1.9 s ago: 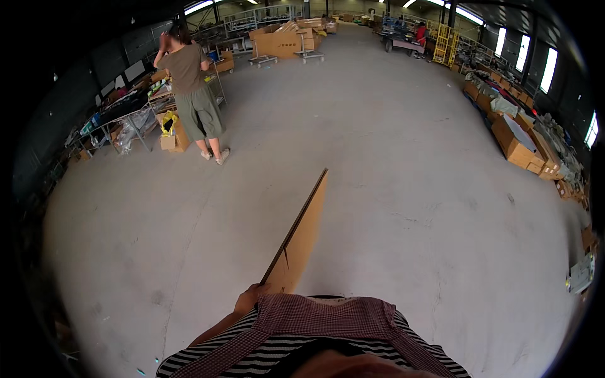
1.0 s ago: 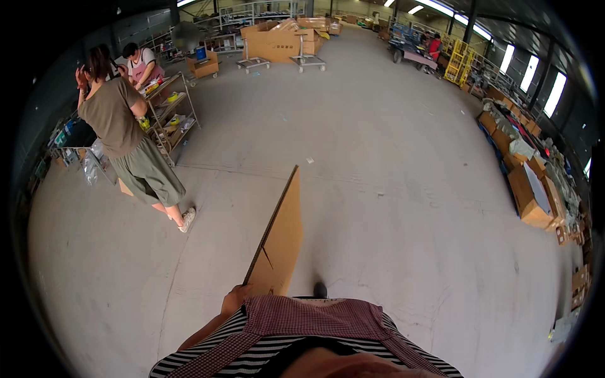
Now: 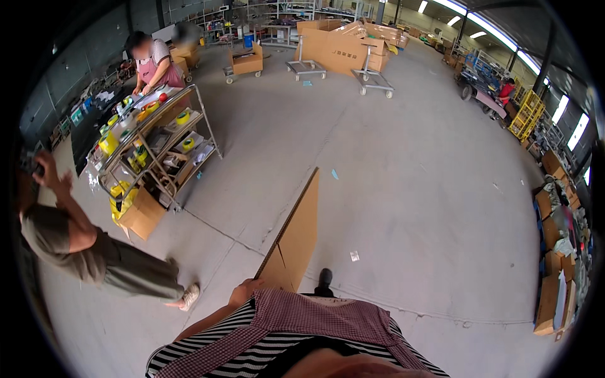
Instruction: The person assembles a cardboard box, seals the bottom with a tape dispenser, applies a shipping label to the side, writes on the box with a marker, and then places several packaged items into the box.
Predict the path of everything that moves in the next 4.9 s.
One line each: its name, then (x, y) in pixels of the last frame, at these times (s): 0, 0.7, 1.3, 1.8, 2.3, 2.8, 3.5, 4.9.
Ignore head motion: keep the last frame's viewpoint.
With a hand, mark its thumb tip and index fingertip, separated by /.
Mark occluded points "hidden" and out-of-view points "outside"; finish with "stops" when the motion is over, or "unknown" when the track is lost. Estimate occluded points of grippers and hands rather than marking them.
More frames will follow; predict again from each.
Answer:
brown cardboard box: (293, 242) (278, 124) (265, 94) (243, 93) (244, 108) (255, 103) (240, 86) (221, 60)
orange tape dispenser with yellow tape: hidden (159, 105) (159, 105) (159, 105) (159, 105) (150, 115) (225, 56) (238, 45)
left hand: (258, 293)/(261, 282) (264, 158)/(263, 156) (260, 110)/(258, 108) (249, 103)/(245, 105) (249, 104)/(247, 110) (250, 96)/(249, 102) (255, 83)/(253, 83) (223, 66)/(222, 66)
right hand: (385, 338)/(391, 335) (341, 160)/(342, 159) (349, 145)/(354, 145) (235, 59)/(230, 57) (169, 98)/(165, 102) (150, 114)/(145, 117) (230, 55)/(226, 61) (238, 48)/(237, 49)

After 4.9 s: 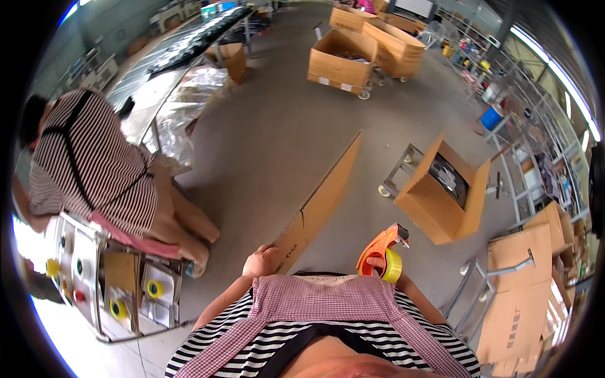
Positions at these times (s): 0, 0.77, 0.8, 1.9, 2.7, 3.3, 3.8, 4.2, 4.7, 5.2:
brown cardboard box: (314, 214) (319, 134) (319, 129) (283, 62) (267, 79) (264, 83) (268, 75) (269, 76) (265, 68) (256, 73)
orange tape dispenser with yellow tape: (382, 258) (390, 165) (390, 156) (326, 59) (297, 61) (291, 63) (285, 63) (289, 67) (283, 52) (278, 56)
left hand: (273, 261)/(279, 251) (283, 156)/(289, 154) (284, 152)/(290, 150) (268, 80)/(272, 78) (261, 87)/(262, 86) (248, 90)/(244, 97) (246, 92)/(245, 99) (240, 92)/(236, 97) (228, 98)/(223, 105) (228, 98)/(221, 102)
right hand: (369, 263)/(371, 254) (389, 166)/(392, 163) (389, 159)/(393, 155) (326, 61)/(322, 63) (298, 63)/(294, 62) (295, 66)/(287, 62) (290, 66)/(282, 61) (295, 70)/(286, 64) (285, 54)/(280, 55) (279, 54)/(280, 55)

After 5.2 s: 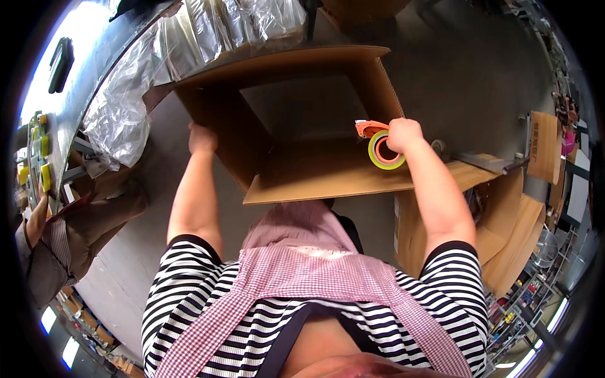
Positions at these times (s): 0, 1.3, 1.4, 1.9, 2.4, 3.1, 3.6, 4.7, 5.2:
brown cardboard box: (298, 128) (303, 130) (302, 123) (289, 112) (299, 121) (291, 114) (269, 114) (269, 114) (287, 115)
orange tape dispenser with yellow tape: (382, 145) (328, 138) (326, 130) (323, 87) (385, 100) (292, 108) (280, 120) stops
left hand: (208, 127)/(194, 123) (264, 218)/(278, 196) (259, 195)/(275, 186) (243, 137)/(213, 134) (229, 130)/(223, 132) (239, 131)/(221, 131) (246, 122)/(245, 120) (230, 133)/(231, 132) (237, 132)/(238, 136)
right hand: (397, 138)/(397, 136) (334, 138)/(336, 135) (331, 131)/(332, 129) (314, 87)/(314, 81) (382, 101)/(383, 99) (300, 111)/(299, 91) (291, 123)/(279, 107) (303, 130)/(279, 107) (298, 127)/(275, 111)

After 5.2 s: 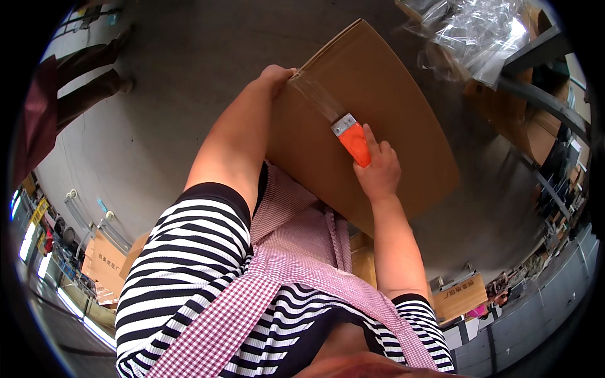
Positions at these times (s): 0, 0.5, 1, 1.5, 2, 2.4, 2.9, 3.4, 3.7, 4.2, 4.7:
brown cardboard box: (361, 123) (364, 125) (363, 143) (352, 141) (360, 144) (352, 137) (352, 137) (332, 129) (354, 142) stops
orange tape dispenser with yellow tape: (353, 140) (349, 136) (405, 202) (421, 215) (424, 206) (430, 250) (378, 228) (397, 219) (409, 236) (368, 244) (379, 249)
left hand: (296, 73)/(292, 77) (304, 66)/(293, 55) (308, 124)/(327, 88) (326, 136)/(342, 99) (393, 219)/(401, 207) (440, 225)/(433, 228) (324, 168)/(326, 169) (232, 74)/(235, 75) (298, 95)/(308, 92) (357, 225)/(357, 224) (220, 114)/(219, 110)
right hand: (361, 161)/(366, 126) (355, 155)/(358, 124) (407, 221)/(416, 199) (422, 227)/(426, 211) (423, 218)/(431, 206) (420, 260)/(445, 251) (380, 245)/(388, 230) (397, 230)/(401, 214) (406, 251)/(418, 234) (365, 258)/(376, 246) (378, 261)/(384, 243)

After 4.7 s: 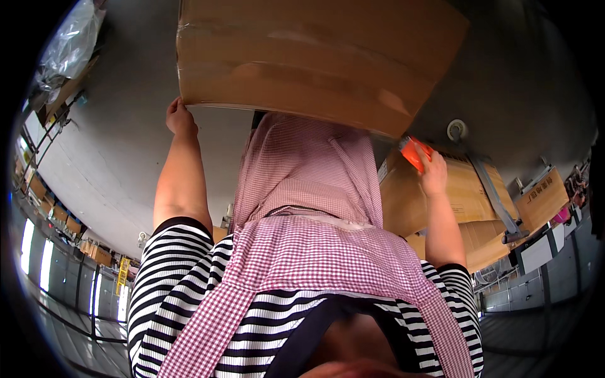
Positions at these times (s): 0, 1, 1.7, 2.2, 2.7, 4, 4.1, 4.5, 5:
orange tape dispenser with yellow tape: (415, 154) (426, 153) (380, 163) (356, 144) (354, 148) (302, 152) (306, 153) (303, 134) (288, 144)
left hand: (180, 99)/(179, 97) (396, 125)/(389, 127) outside outside (383, 76)/(380, 69) outside outside outside (307, 99)/(304, 114)
right hand: (422, 170)/(417, 144) (424, 165)/(448, 143) (364, 175)/(399, 164) (348, 159)/(373, 142) (356, 155)/(372, 140) (291, 169)/(320, 156) (295, 169)/(321, 156) (300, 138)/(322, 127) (273, 162)/(313, 151)

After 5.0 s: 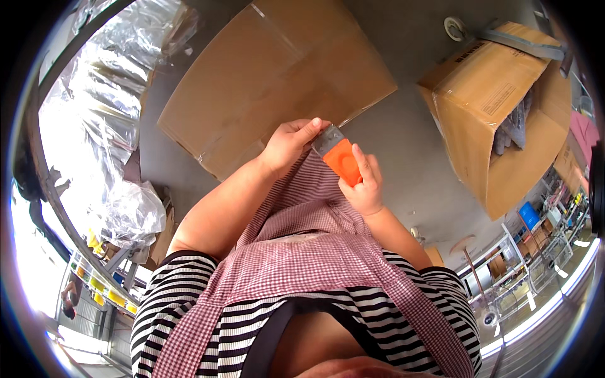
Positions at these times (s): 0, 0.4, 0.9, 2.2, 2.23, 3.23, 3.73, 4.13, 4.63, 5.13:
brown cardboard box: (279, 80) (279, 80) (279, 80) (279, 80) (279, 80) (268, 100) (257, 95) stops
orange tape dispenser with yellow tape: (339, 156) (263, 180) (299, 179) (266, 209) (264, 207) (322, 130) (241, 169) (228, 167) (263, 158) (361, 190)
left hand: (316, 117)/(330, 128) (216, 124)/(219, 121) (179, 68)/(181, 65) (163, 100)/(166, 99) (164, 101)/(168, 100) (220, 182)/(215, 167) (201, 149)/(218, 147) (209, 149)/(222, 146) (171, 83)/(173, 82) (182, 56)/(187, 55)
right hand: (344, 177)/(355, 145) (275, 199)/(270, 178) (306, 187)/(306, 166) (270, 222)/(270, 203) (269, 221)/(269, 202) (323, 139)/(336, 120) (250, 180)/(251, 165) (241, 174)/(239, 158) (276, 176)/(275, 148) (366, 202)/(372, 186)

